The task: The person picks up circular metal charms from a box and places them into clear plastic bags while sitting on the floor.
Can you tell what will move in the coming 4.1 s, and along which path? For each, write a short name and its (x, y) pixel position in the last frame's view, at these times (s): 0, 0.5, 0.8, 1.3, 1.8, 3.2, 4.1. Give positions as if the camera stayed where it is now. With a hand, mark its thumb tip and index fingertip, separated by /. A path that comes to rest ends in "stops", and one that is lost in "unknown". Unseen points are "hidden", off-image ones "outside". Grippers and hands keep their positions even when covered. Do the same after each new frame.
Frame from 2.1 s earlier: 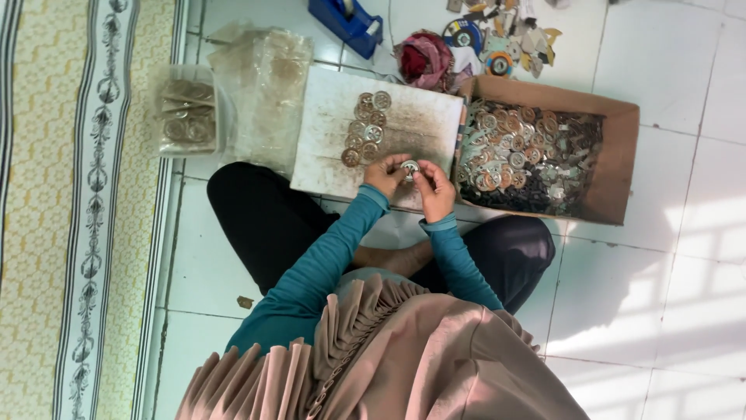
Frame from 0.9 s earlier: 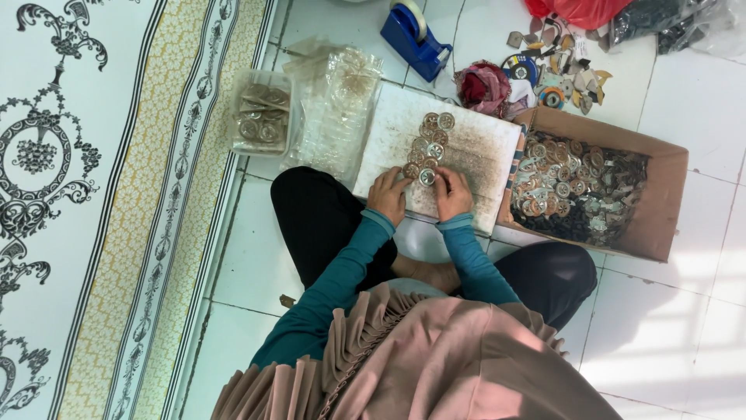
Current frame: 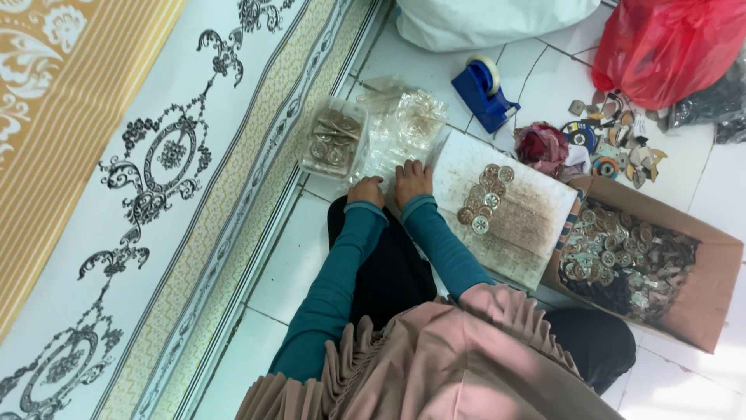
clear plastic bag: (399, 138) (399, 138) (395, 136) (394, 149) (399, 206) (452, 263) (434, 229)
left hand: (378, 187)/(381, 179) (380, 187)/(382, 182) (380, 171)/(379, 167) (368, 170)/(370, 166) (393, 184)/(397, 180) (466, 275)/(465, 251) (437, 262)/(451, 225)
right hand: (399, 182)/(400, 171) (403, 189)/(404, 190) (398, 180)/(397, 177) (389, 184)/(394, 184) (395, 251)/(396, 250) (451, 270)/(455, 272) (449, 265)/(450, 262)

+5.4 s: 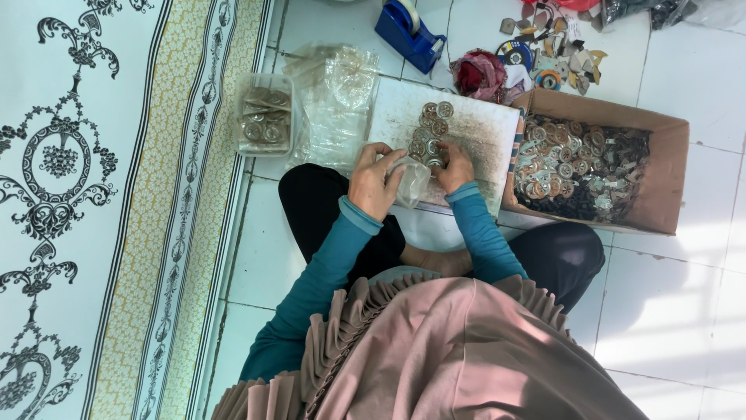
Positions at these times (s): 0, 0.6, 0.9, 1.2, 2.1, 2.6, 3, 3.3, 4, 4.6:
clear plastic bag: (409, 182) (415, 171) (400, 162) (415, 164) (411, 173) (413, 168) (422, 173) (410, 167) (419, 179) (416, 180)
small stack of round metal charms: (428, 136) (428, 136) (428, 136) (428, 136) (428, 136) (428, 136) (428, 136) (431, 140) (438, 147) (441, 151)
left hand: (400, 164)/(403, 148) (404, 147)/(406, 137) (386, 139)/(391, 132) (394, 132)/(405, 117) (400, 139)/(409, 133) (402, 134)/(412, 126) (408, 134)/(426, 150) (407, 150)/(419, 136) (418, 164)/(413, 173) (409, 157)/(409, 164)
right hand: (432, 164)/(439, 145) (428, 168)/(437, 142) (432, 138)/(434, 124) (421, 154)/(428, 139) (432, 153)/(441, 139) (421, 153)/(432, 134) (457, 127)/(457, 116) (433, 141)/(424, 130) (436, 152)/(449, 135) (437, 152)/(443, 144)

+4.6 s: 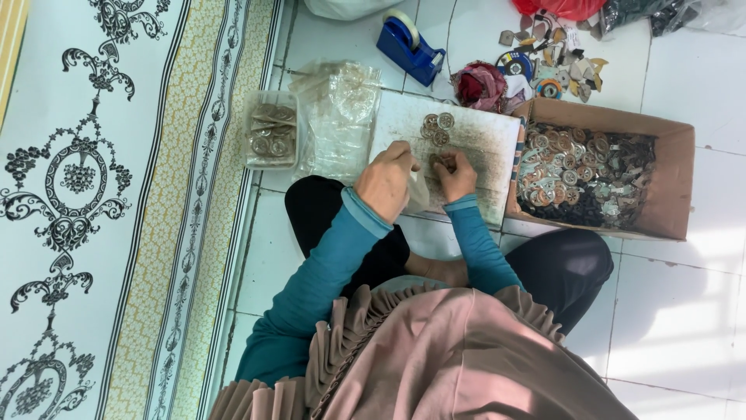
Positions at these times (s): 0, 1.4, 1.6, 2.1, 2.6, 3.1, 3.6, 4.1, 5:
clear plastic bag: (416, 190) (410, 189) (408, 181) (418, 163) (414, 166) (425, 168) (421, 167) (427, 168) (408, 155)
small stack of round metal charms: (442, 161) (398, 176) hidden hidden hidden hidden hidden hidden hidden
small stack of round metal charms: (444, 128) (444, 128) (444, 128) (446, 132) (451, 121) (453, 128) (431, 141) hidden hidden
left hand: (409, 168)/(409, 175) (391, 161)/(409, 158) (389, 163)/(402, 151) (397, 159)/(410, 139) (390, 164)/(404, 142) (403, 165)/(419, 141) (404, 147)/(415, 126) (398, 169)/(424, 137) (386, 151)/(398, 126)
right hand: (438, 162)/(444, 155) (410, 175)/(412, 172) (418, 171)/(418, 161) (441, 139)/(451, 134) (444, 128)/(455, 113) (445, 131)/(454, 123) (424, 146)/(432, 129) (441, 114)/(445, 100) (427, 135)/(426, 124)

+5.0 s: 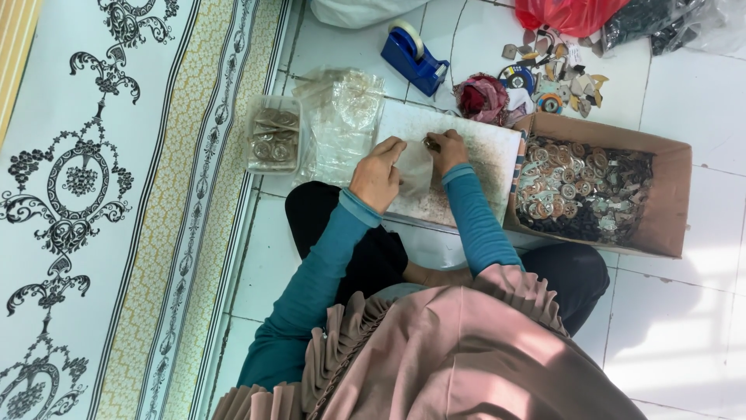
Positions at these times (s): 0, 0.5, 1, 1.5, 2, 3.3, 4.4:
clear plastic bag: (414, 169) (425, 169) (427, 170) (434, 171) (424, 171) (419, 163) (412, 232)
small stack of round metal charms: (431, 144) (434, 145) (438, 146) (443, 147) (454, 148) hidden hidden
left hand: (392, 165)/(405, 140) (401, 170)/(419, 140) (403, 170)/(420, 141) (405, 175)/(426, 143) (398, 168)/(415, 141) (362, 174)/(366, 162) (379, 173)/(401, 170)
right hand: (431, 146)/(430, 135) (425, 155)/(430, 146) (424, 161)/(432, 144) (421, 171)/(434, 142) (453, 140)/(470, 122) (435, 154)/(439, 154) (442, 286)/(428, 276)

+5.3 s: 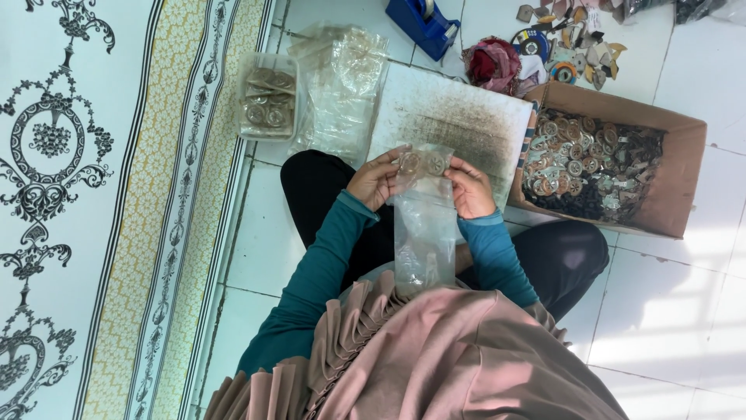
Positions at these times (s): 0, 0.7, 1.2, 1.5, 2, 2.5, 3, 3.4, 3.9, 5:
clear plastic bag: (424, 216) (419, 219) (419, 214) (419, 202) (429, 149) (426, 165) stops
left hand: (402, 163)/(410, 147) (401, 180)/(403, 156) (410, 166)/(400, 152) (418, 165)/(404, 143) (406, 122)/(402, 96) (419, 156)/(420, 128) (425, 146)/(427, 119) (426, 139)/(423, 105) (408, 175)/(415, 148) (406, 186)/(418, 176)
right hand: (444, 171)/(448, 158) (431, 179)/(434, 158) (437, 174)/(444, 151) (441, 166)/(450, 137) (455, 117)/(456, 95) (423, 150)/(430, 124) (427, 133)/(430, 111) (427, 126)/(437, 101) (443, 169)/(450, 145) (446, 202)/(439, 177)

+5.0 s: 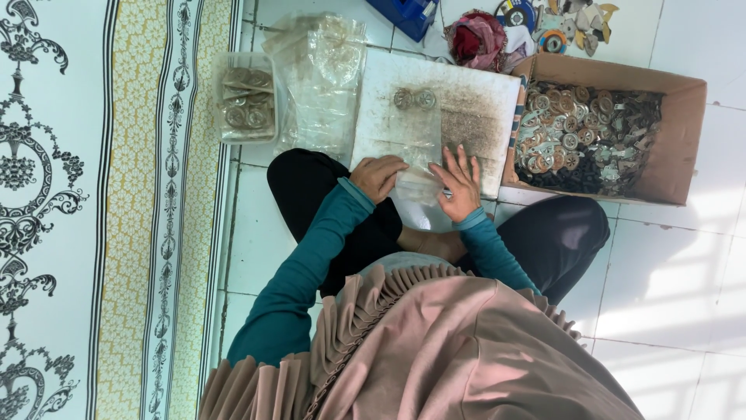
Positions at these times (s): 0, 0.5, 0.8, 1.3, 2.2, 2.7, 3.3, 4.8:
clear plastic bag: (415, 154) (412, 124) (414, 125) (415, 124) (414, 124) (416, 124) (416, 115) (417, 114)
left hand: (397, 175)/(408, 164) (392, 142)/(387, 128) (391, 141)/(387, 117) (426, 171)/(419, 125) (408, 160)/(416, 141) (409, 150)/(406, 149) (405, 137)/(402, 133) (406, 134)/(408, 121)
right hand: (439, 188)/(429, 164) (434, 140)/(441, 131) (434, 141)/(439, 127) (433, 142)/(436, 127) (418, 143)/(422, 118) (415, 167)/(421, 139) (428, 134)/(432, 136) (424, 132)/(425, 118)

